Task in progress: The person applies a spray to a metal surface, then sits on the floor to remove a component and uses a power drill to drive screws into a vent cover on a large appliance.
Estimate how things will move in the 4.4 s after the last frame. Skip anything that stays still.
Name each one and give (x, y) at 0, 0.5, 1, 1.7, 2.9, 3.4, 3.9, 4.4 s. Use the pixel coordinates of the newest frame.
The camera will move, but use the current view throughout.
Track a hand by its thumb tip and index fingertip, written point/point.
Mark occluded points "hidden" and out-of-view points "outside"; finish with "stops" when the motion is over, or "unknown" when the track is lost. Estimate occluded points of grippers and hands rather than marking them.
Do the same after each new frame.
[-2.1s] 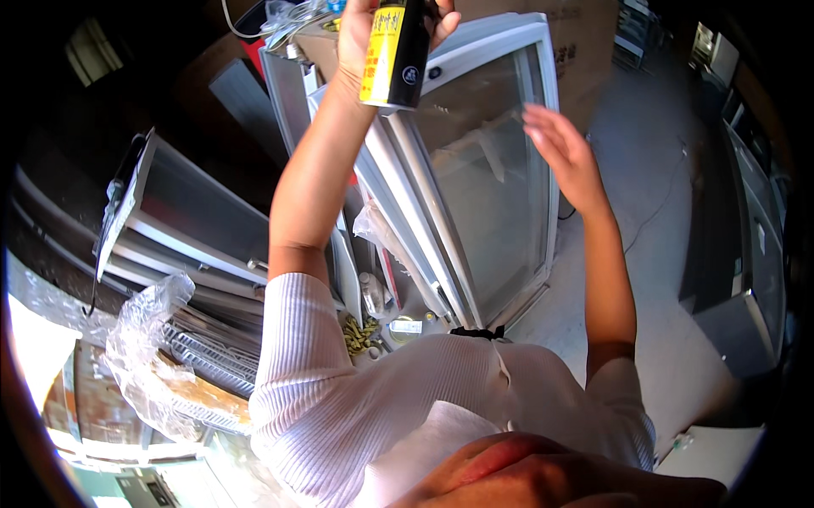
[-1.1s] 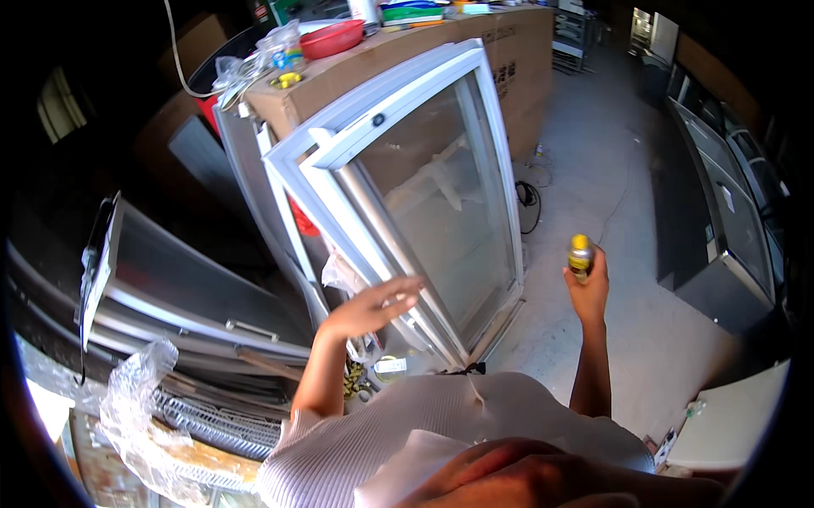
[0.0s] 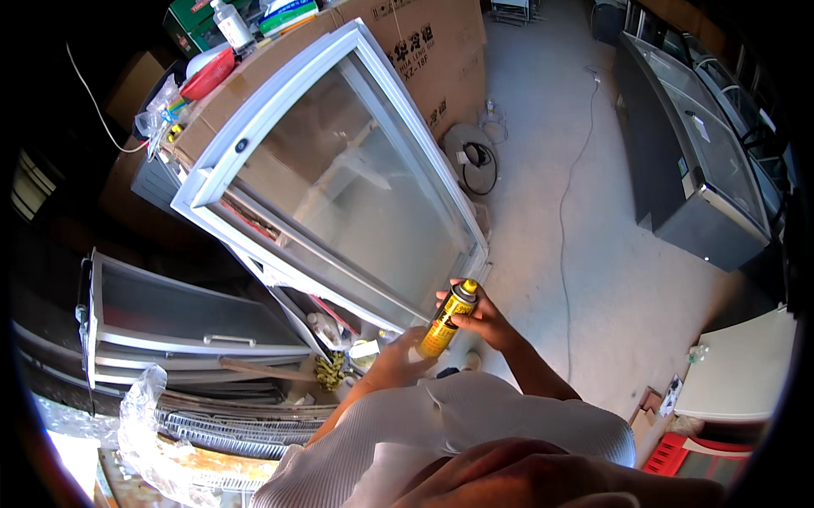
yellow and black spray can: (449, 319) (554, 307) (555, 370) (429, 367) (395, 425) outside outside outside
left hand: (434, 360)/(427, 332) (403, 409)/(394, 388) (414, 470)/(409, 458) (446, 492)/(453, 490) outside outside outside outside
right hand: (456, 319)/(455, 285) (549, 304)/(569, 285) (547, 376)/(566, 353) (431, 376)/(415, 357) (399, 441)/(390, 420) (298, 491)/(285, 477) outside outside

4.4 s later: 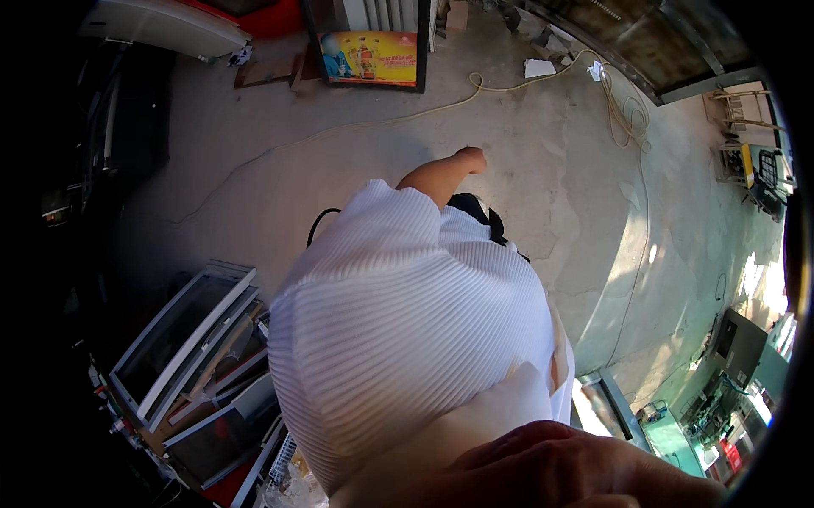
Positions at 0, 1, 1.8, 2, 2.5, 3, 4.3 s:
yellow and black spray can: (518, 271) (545, 97) (246, 140) (249, 198) (228, 233) (180, 99) (201, 95)
left hand: (483, 166)/(480, 168) (412, 262)/(413, 264) (264, 135)/(251, 136) (250, 186)/(246, 200) (224, 221)/(226, 236) (184, 96)/(180, 99) (202, 99)/(201, 91)
right hand: (547, 323)/(558, 333) (542, 99)/(557, 89) (240, 137)/(242, 123) (203, 144)/(207, 139) (287, 70)/(296, 69) (256, 67)/(264, 64) (266, 51)/(272, 49)

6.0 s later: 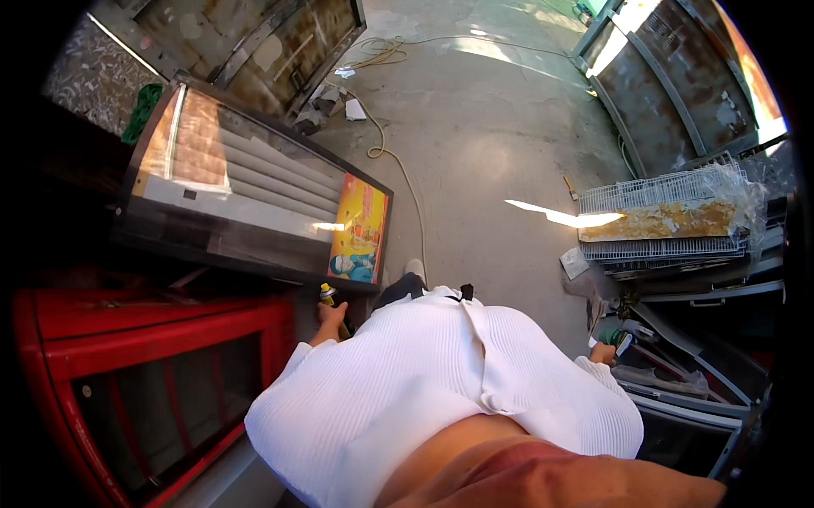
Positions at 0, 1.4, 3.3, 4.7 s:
yellow and black spray can: (332, 309) (355, 73) outside outside
white paper sheet with black stain: (594, 338) (567, 66) outside outside
left hand: (343, 306)/(318, 306) (362, 66)/(348, 76) outside outside
right hand: (603, 341)/(606, 345) (582, 79)/(584, 85) outside/(546, 0) outside

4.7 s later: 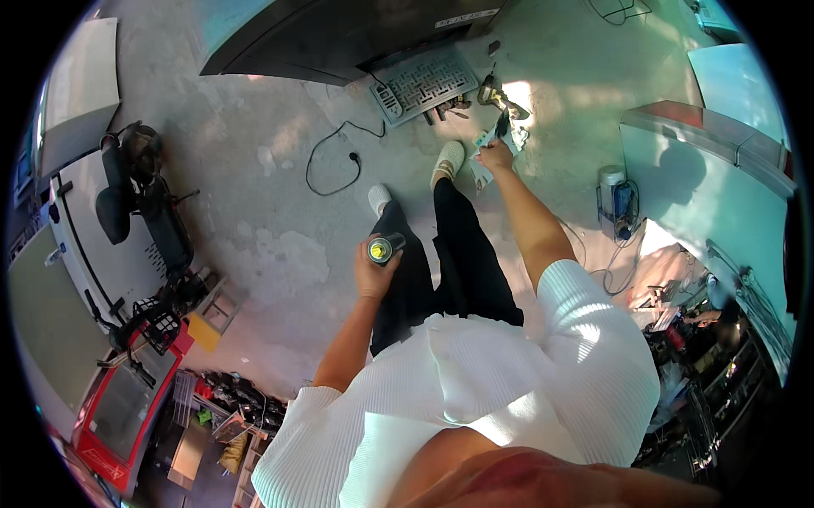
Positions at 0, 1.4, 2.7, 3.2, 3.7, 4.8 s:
yellow and black spray can: (385, 248) (365, 234) (408, 243) (413, 89) (394, 81) (525, 79)
white paper sheet with black stain: (488, 155) (407, 93) stops
left hand: (399, 252)/(379, 235) (375, 265)/(365, 240) (418, 271)/(398, 246) (422, 104)/(416, 97) (415, 85)/(407, 68) (407, 126)/(403, 108)
right hand: (482, 147)/(484, 148) (457, 284)/(458, 278) (470, 277)/(473, 285) (446, 97)/(444, 89) (398, 80)/(406, 70) (526, 73)/(546, 75)

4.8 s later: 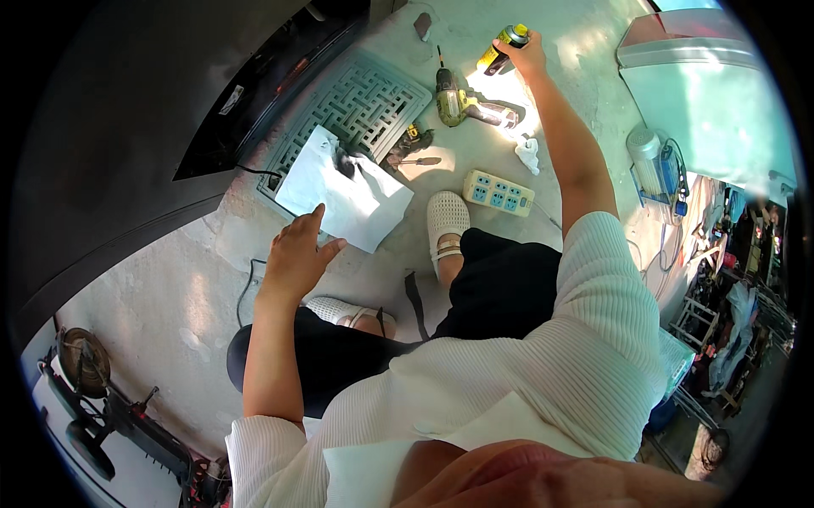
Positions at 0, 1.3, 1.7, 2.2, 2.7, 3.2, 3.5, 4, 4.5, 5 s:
white paper sheet with black stain: (343, 189) (343, 171) (363, 137) (369, 145) (356, 126) (382, 163) (391, 160) (387, 175) (384, 179) (373, 170)
left hand: (341, 243)/(318, 209) (307, 200)/(308, 208) (330, 149)/(324, 138) (331, 148)/(319, 137) (324, 144)/(319, 136) (347, 138)/(343, 131) (372, 142)/(367, 129) (369, 144)/(364, 141) (364, 146)/(364, 142) (337, 142)/(339, 141)
right hand: (494, 41)/(522, 34) (369, 135)/(371, 113) (400, 102)/(387, 95) (413, 106)/(398, 96) (407, 99)/(403, 95) (394, 140)/(378, 126) (393, 140)/(389, 133) (396, 144)/(399, 142) (406, 153)/(403, 151) (419, 134)/(405, 130)

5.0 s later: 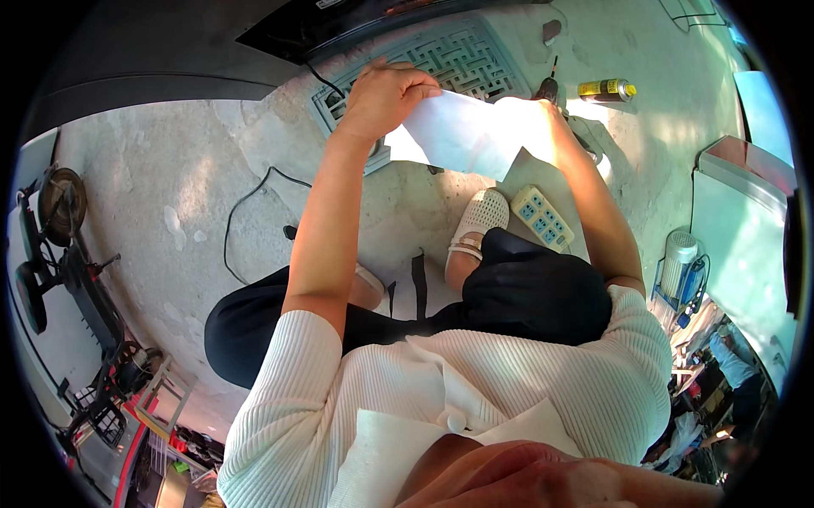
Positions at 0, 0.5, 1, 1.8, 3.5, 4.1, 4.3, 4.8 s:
white paper sheet with black stain: (455, 135) (458, 135) (470, 85) (481, 10) outside outside outside outside
left hand: (431, 89)/(432, 89) (413, 75)/(414, 71) (424, 84)/(419, 81) (364, 26)/(369, 23) (449, 4)/(451, 6) (437, 12)/(434, 9) (431, 11)/(429, 9) (425, 12)/(425, 11)
right hand: (511, 126)/(499, 115) (524, 112)/(512, 107) (529, 95)/(518, 90) (522, 27)/(520, 22) (480, 6)/outside (517, 63)/(526, 52) (594, 105)/(619, 116) (604, 77)/(643, 101)

